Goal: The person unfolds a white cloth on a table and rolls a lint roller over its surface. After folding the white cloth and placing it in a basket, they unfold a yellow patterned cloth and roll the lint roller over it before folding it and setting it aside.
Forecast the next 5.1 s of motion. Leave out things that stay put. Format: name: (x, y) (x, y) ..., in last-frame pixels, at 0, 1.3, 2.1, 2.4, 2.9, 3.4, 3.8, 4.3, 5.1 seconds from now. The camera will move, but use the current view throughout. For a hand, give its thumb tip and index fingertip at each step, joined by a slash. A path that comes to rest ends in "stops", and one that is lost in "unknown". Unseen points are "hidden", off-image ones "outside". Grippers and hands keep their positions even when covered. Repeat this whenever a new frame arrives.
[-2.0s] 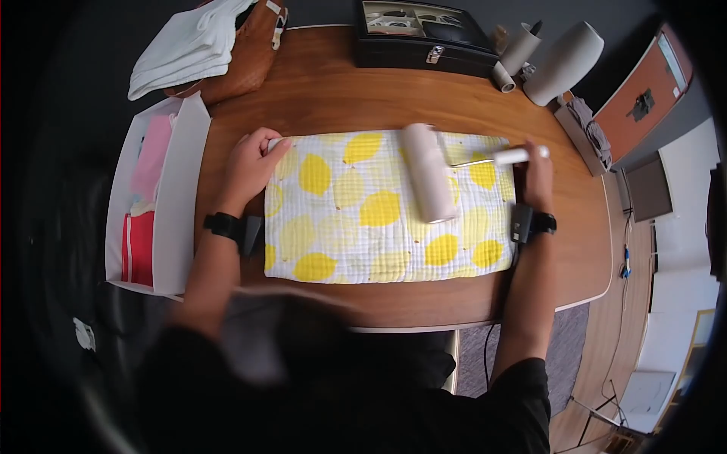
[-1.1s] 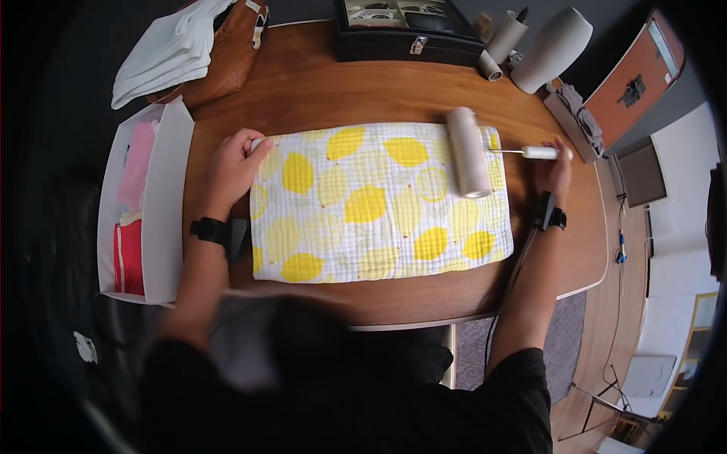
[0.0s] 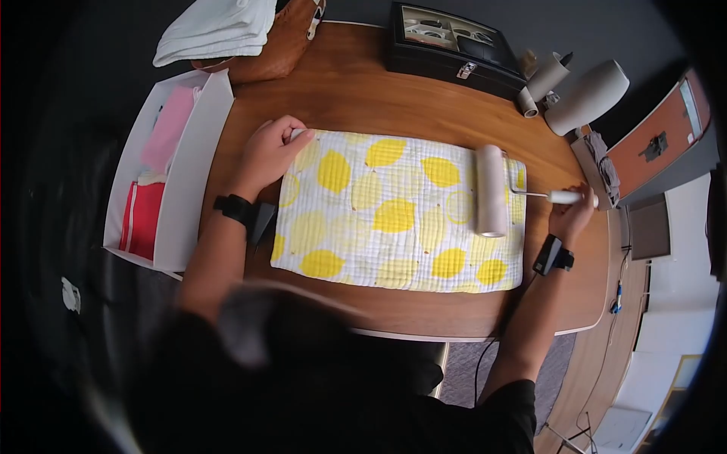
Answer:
lint roller with white handle: (491, 191) (368, 218) (395, 252) (507, 230) (425, 252) (458, 241) (500, 236) (412, 259) (391, 200)
right hand: (583, 180)/(577, 183) (502, 183)/(493, 191) (527, 197)/(515, 196) (597, 201)/(590, 217) (549, 189)/(536, 187) (571, 193)/(560, 195) (600, 210)/(591, 210) (533, 188)/(520, 199) (523, 173)/(505, 186)

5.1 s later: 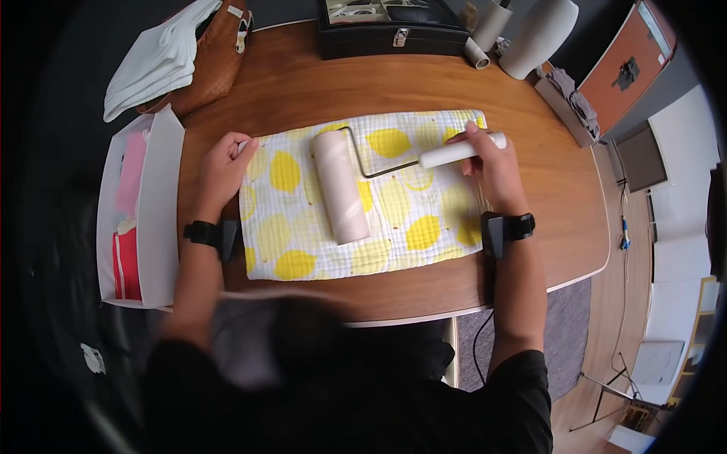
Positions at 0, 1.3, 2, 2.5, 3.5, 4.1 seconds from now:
lint roller with white handle: (342, 186) (412, 152) (397, 154) (402, 155) (343, 158) (325, 160)
right hand: (475, 123)/(460, 142) (528, 114)/(508, 122) (526, 118)/(497, 127) (526, 119)/(510, 124) (478, 155)/(458, 122) (458, 136)/(433, 121)

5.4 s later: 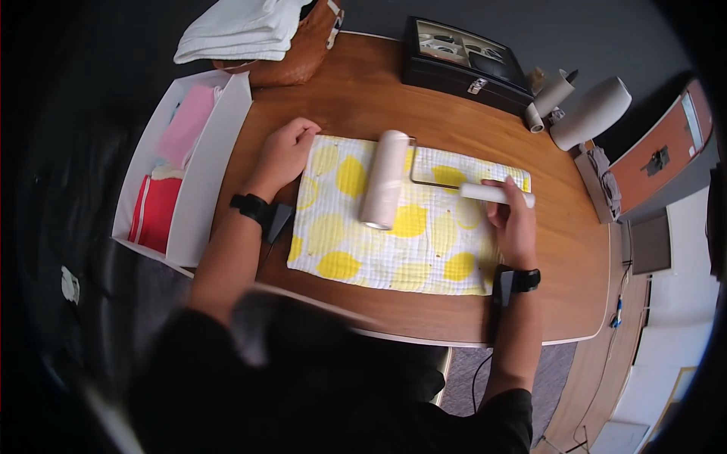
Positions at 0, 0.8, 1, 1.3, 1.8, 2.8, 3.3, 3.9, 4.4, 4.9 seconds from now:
lint roller with white handle: (385, 179) (405, 180) (474, 197) (469, 193) (503, 204) (455, 185) (483, 193) (433, 179) (391, 167) (478, 193)
right hand: (512, 177)/(491, 186) (526, 180)/(509, 185) (572, 196)/(563, 198) (567, 192)/(556, 196) (583, 204)/(575, 208) (558, 185)/(540, 189) (576, 193)/(557, 196) (553, 180)/(528, 184) (515, 178)/(494, 196) (573, 190)/(556, 194)

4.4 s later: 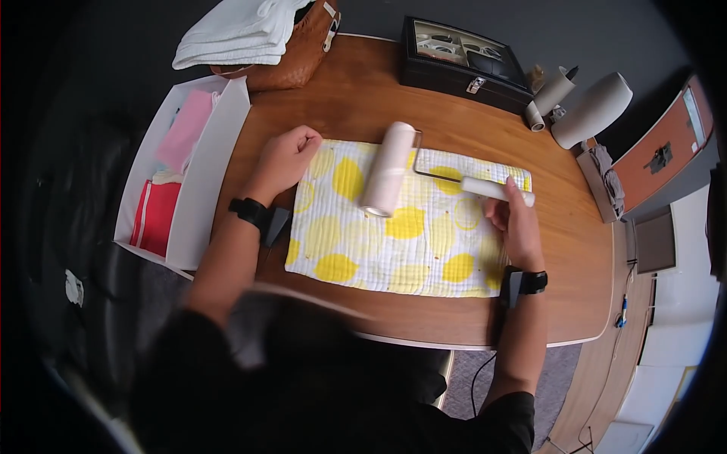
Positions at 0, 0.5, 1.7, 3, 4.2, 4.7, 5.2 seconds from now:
lint roller with white handle: (389, 169) (478, 194) (436, 183) (432, 182) (450, 185) (424, 179) (412, 177)
right hand: (514, 177)/(493, 196) (574, 189)/(557, 194) (544, 181)/(529, 188) (556, 188)/(534, 179) (568, 195)/(554, 192) (561, 188)/(544, 182) (555, 182)/(532, 176)

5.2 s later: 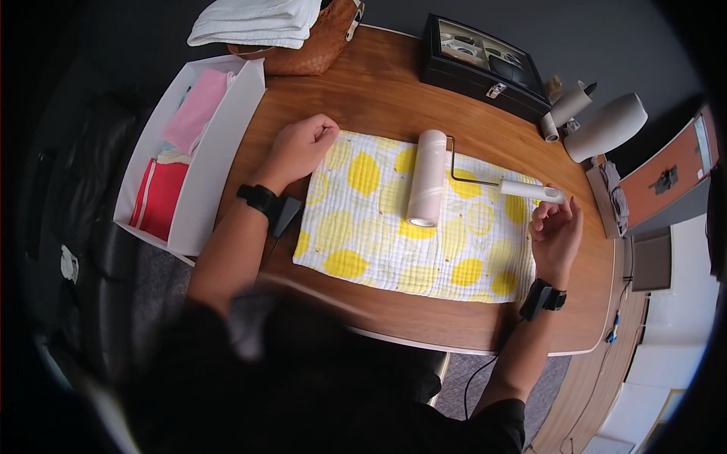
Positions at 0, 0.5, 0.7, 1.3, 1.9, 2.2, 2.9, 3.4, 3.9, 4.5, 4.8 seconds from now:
lint roller with white handle: (427, 177) (370, 163) (393, 170) (410, 170) (478, 192) (443, 180) (413, 198) (452, 205) (502, 214) (396, 185) (498, 208)
right hand: (568, 195)/(547, 187) (509, 193)/(487, 183) (539, 187)/(514, 180) (532, 182)/(509, 187) (576, 201)/(560, 207) (558, 194)/(540, 198) (537, 190)/(521, 199) (558, 199)/(546, 208) (593, 213)/(580, 220) (524, 186)/(507, 201) (589, 210)/(575, 213)

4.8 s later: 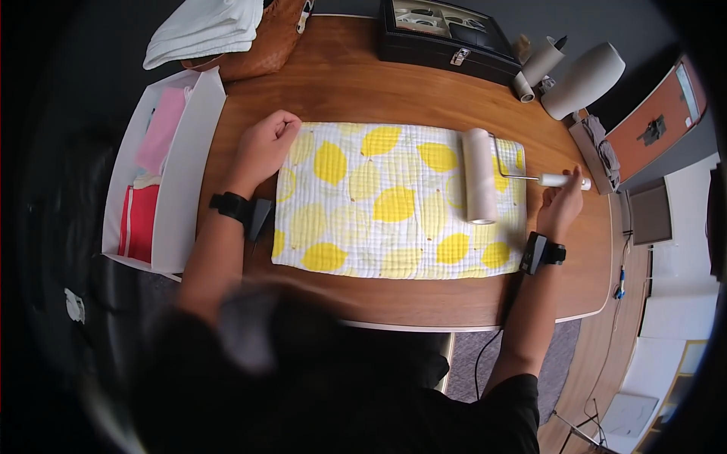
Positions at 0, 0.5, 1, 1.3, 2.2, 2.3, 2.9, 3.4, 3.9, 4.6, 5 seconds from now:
lint roller with white handle: (479, 176) (405, 167) (439, 166) (436, 165) (417, 163) (427, 164) (443, 164) (429, 163) (370, 161) (354, 157) (464, 169)
right hand: (575, 166)/(561, 171) (536, 149)/(513, 153) (554, 160)/(536, 153) (548, 161)/(536, 150) (549, 162)/(532, 140) (550, 164)/(536, 144) (560, 166)/(549, 151) (547, 158)/(533, 140) (509, 151)/(489, 158) (495, 148)/(478, 157) (575, 158)/(550, 162)

